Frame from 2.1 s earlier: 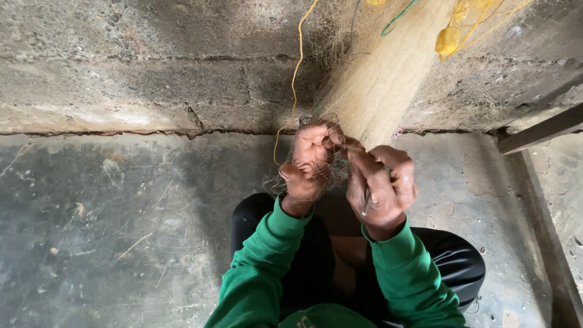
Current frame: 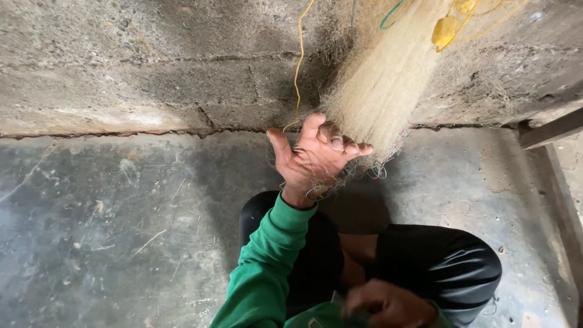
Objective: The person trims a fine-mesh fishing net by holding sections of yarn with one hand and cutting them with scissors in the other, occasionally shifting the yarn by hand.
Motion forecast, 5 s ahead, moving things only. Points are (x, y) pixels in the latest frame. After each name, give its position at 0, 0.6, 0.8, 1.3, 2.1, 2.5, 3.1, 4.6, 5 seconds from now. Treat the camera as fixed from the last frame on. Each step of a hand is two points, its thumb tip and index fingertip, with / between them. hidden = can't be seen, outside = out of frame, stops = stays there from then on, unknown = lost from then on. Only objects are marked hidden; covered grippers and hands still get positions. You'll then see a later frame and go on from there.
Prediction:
blue-handled scissors: (352, 313) (371, 209) (363, 199) (363, 196) (369, 199) (365, 196) (367, 206) (371, 192) (360, 196)
left hand: (271, 130)/(321, 117) (276, 132)/(326, 121) (278, 139)/(327, 122) (275, 132)/(328, 125) (271, 135)/(327, 122) (275, 133)/(326, 122) (266, 132)/(319, 119) (274, 134)/(331, 117) (270, 137)/(328, 121)
right hand: (368, 319)/(351, 306) (391, 242)/(350, 217) (381, 233)/(346, 212) (377, 226)/(346, 204) (385, 228)/(349, 207) (377, 227)/(346, 207) (378, 236)/(349, 209) (380, 222)/(359, 200) (354, 217)/(359, 181)

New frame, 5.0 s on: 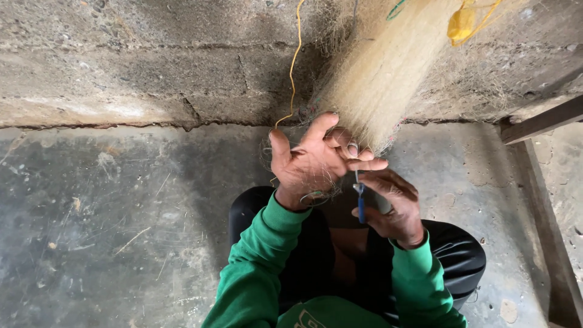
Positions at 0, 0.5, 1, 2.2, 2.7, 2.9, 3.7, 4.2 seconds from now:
blue-handled scissors: (360, 193) (368, 189) (364, 188) (356, 188) (359, 190) (366, 198) (355, 187) (364, 217)
left hand: (269, 133)/(334, 117) (272, 130)/(337, 113) (273, 132)/(338, 119) (268, 141)/(336, 118) (270, 141)/(341, 117) (272, 148)/(344, 132) (273, 146)/(341, 143) (262, 132)/(322, 133)
right hand: (353, 215)/(358, 178) (390, 217)/(357, 198) (384, 214)/(355, 188) (366, 219)/(347, 195) (363, 218)/(346, 194) (379, 228)/(344, 201) (370, 217)/(339, 197) (374, 242)/(344, 216)

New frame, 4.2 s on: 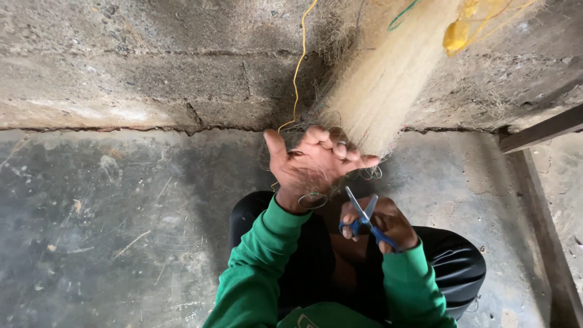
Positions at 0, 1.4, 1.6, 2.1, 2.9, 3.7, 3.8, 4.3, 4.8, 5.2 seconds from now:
blue-handled scissors: (365, 220) (354, 201) (354, 201) (351, 203) (362, 212) (366, 202) (371, 198) (389, 164) (384, 160) (383, 162)
fine-mesh fishing net: (384, 80) (394, 82) (393, 82) (396, 83) (397, 85) (397, 84) (396, 84) (394, 78) stops
left hand: (267, 135)/(325, 136) (241, 138)/(292, 117) (241, 136)/(293, 115) (239, 136)/(289, 110) (245, 140)/(294, 108) (248, 131)/(302, 103) (247, 130)/(301, 102) (251, 128)/(303, 107) stops
right hand: (375, 244)/(345, 219) (356, 228)/(345, 202) (356, 230)/(345, 203) (353, 231)/(345, 205) (369, 240)/(350, 209) (372, 230)/(357, 198) (382, 227)/(363, 195) (413, 187)/(391, 166) (420, 177)/(380, 160) (417, 176)/(380, 158)

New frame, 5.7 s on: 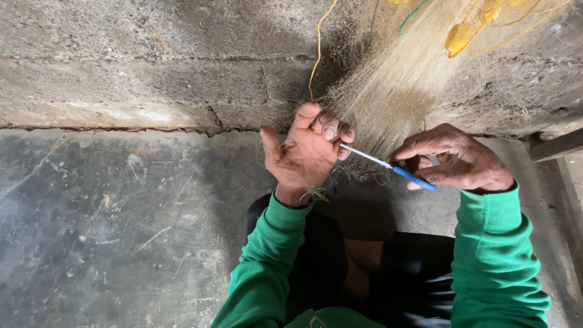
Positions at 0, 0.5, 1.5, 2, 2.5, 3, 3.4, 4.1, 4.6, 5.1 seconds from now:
blue-handled scissors: (390, 167) (397, 190) (394, 231) (362, 196) (377, 193) (374, 191) (383, 203) (374, 192) (373, 198) (375, 190)
fine-mesh fishing net: (401, 82) (404, 82) (413, 88) (406, 89) stops
left hand: (264, 130)/(315, 111) (261, 131)/(308, 109) (254, 129)/(302, 93) (262, 140)/(312, 100) (267, 143)/(320, 105) (267, 143)/(320, 105) (266, 142)/(320, 106) (266, 139)/(321, 107) (267, 137)/(321, 106) (271, 140)/(325, 111)
right hand: (421, 182)/(391, 161) (424, 214)/(393, 185) (406, 257)/(384, 232) (361, 219)/(367, 187) (392, 226)/(371, 194) (385, 218)/(369, 192) (402, 233)/(373, 204) (389, 223)/(369, 197) (389, 227)/(365, 204) (386, 219)/(369, 195)

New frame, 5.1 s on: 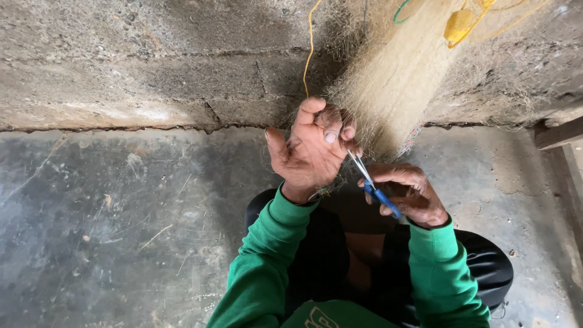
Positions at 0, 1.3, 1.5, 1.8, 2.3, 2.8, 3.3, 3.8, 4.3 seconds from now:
blue-handled scissors: (373, 185) (381, 193) (367, 196) (358, 191) (357, 191) (376, 156) stops
left hand: (265, 137)/(319, 105) (260, 121)/(319, 98) (257, 120)/(318, 96) (258, 116)/(318, 93) (254, 116)/(307, 91) (257, 119)/(311, 97) (259, 119)/(312, 98) (259, 118)/(313, 100) (259, 122)/(311, 104)
right hand: (384, 213)/(367, 190) (407, 219)/(373, 198) (378, 222)/(360, 194) (351, 216)/(351, 182) (355, 218)/(354, 186) (375, 163)/(386, 147) stops

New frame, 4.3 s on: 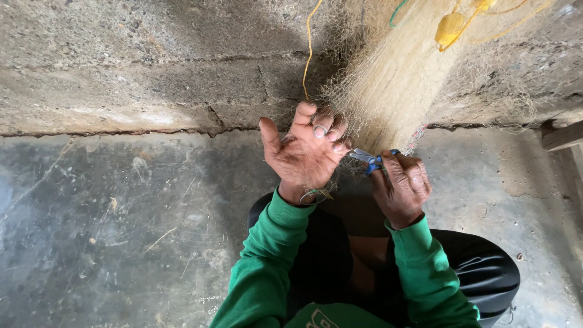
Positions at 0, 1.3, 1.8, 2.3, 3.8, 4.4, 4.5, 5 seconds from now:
blue-handled scissors: (374, 161) (368, 161) (370, 163) (371, 193) (366, 185) stops
right hand: (373, 164)/(383, 151) (366, 163)/(377, 152) (372, 163)/(379, 153) (377, 223)/(358, 192) (370, 214)/(359, 190) (367, 211)/(360, 188) stops

